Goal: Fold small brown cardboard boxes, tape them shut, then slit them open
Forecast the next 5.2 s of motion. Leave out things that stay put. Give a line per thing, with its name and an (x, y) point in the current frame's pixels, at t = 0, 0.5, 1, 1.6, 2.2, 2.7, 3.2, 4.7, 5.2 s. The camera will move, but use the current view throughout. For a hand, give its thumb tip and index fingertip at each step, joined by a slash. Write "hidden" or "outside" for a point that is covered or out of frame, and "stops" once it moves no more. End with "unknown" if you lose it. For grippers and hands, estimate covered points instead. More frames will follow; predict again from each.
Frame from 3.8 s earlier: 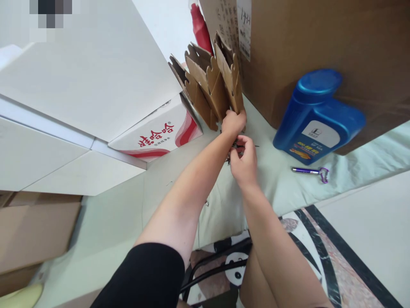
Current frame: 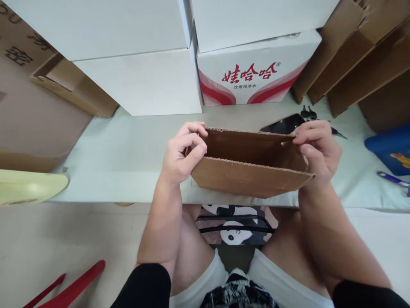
small brown cardboard box: (250, 164) (247, 159) (245, 145) (257, 148) (254, 147) (249, 154) (257, 153) hidden (244, 154)
left hand: (208, 144)/(201, 159) (193, 154)/(203, 146) (202, 163)/(214, 135) (203, 144)/(208, 133) (214, 150)/(209, 138) (175, 143)/(185, 119) (211, 155)/(204, 147) unknown
right hand: (298, 146)/(290, 148) (295, 156)/(283, 140) (264, 160)/(271, 131) (264, 165)/(269, 132) (284, 202)/(270, 132) (265, 166)/(285, 125) (277, 195)/(256, 164) unknown

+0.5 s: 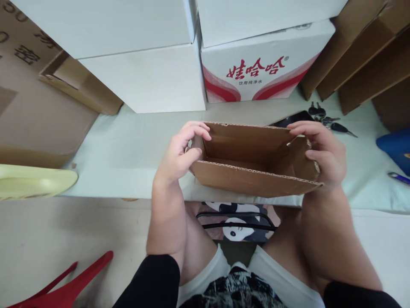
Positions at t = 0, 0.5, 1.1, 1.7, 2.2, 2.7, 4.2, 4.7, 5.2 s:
small brown cardboard box: (255, 161) (250, 150) (260, 152) (256, 153) (254, 154) (261, 160) hidden (247, 155) (248, 154)
left hand: (197, 151)/(207, 143) (206, 160)/(219, 132) (208, 140)/(212, 129) (218, 147)/(213, 134) (179, 140)/(189, 115) (215, 152)/(208, 143) unknown
right hand: (303, 153)/(291, 137) (270, 158)/(278, 127) (270, 162)/(276, 128) (289, 200)/(277, 128) (271, 164)/(294, 120) (283, 194)/(262, 162) unknown

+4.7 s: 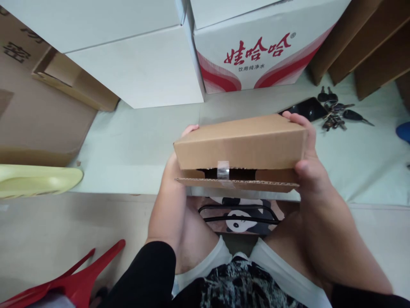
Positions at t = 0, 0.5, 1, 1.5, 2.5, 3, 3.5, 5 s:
small brown cardboard box: (240, 154) (236, 155) (238, 156) (239, 157) (239, 157) (239, 156) (239, 157) (256, 158)
white utility knife: (258, 130) (258, 130) (258, 130) (258, 130) (258, 130) (258, 130) hidden (310, 158)
right hand: (291, 165)/(286, 118) (277, 149)/(273, 129) (275, 152)/(272, 133) (277, 152)/(273, 134) (277, 152)/(273, 134) (287, 138)/(279, 132) unknown

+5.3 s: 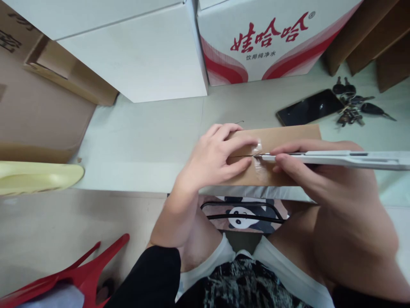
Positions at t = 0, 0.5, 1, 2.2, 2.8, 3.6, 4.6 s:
white utility knife: (340, 158) (339, 147) (339, 167) (335, 178) (334, 176) (337, 175) (346, 172)
right hand: (274, 155)/(271, 160) (275, 145)/(278, 161) (281, 157)/(279, 158) (275, 163)/(273, 167) (277, 163)/(277, 167) (281, 162)/(281, 168) (288, 161)/(291, 167)

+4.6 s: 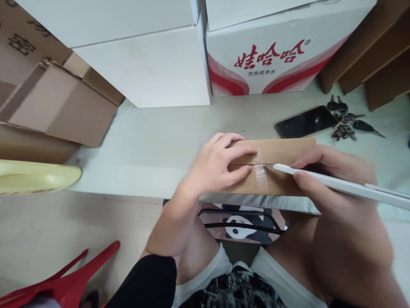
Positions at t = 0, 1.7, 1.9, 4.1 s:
small brown cardboard box: (266, 167) (265, 159) (264, 159) (268, 153)
left hand: (250, 166)/(255, 154) (222, 144)/(223, 141) (222, 145)/(216, 147) (232, 174)/(221, 158)
right hand: (288, 172)/(291, 177) (296, 145)/(291, 148) (328, 145)/(322, 143) unknown

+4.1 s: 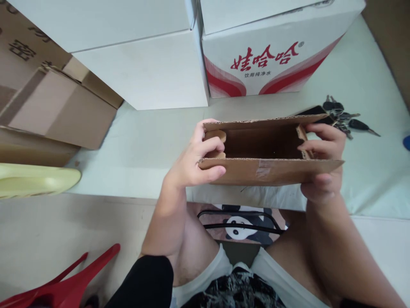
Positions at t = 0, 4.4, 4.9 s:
small brown cardboard box: (264, 152) outside outside
left hand: (228, 173)/(218, 158) outside (365, 51)/(374, 29)

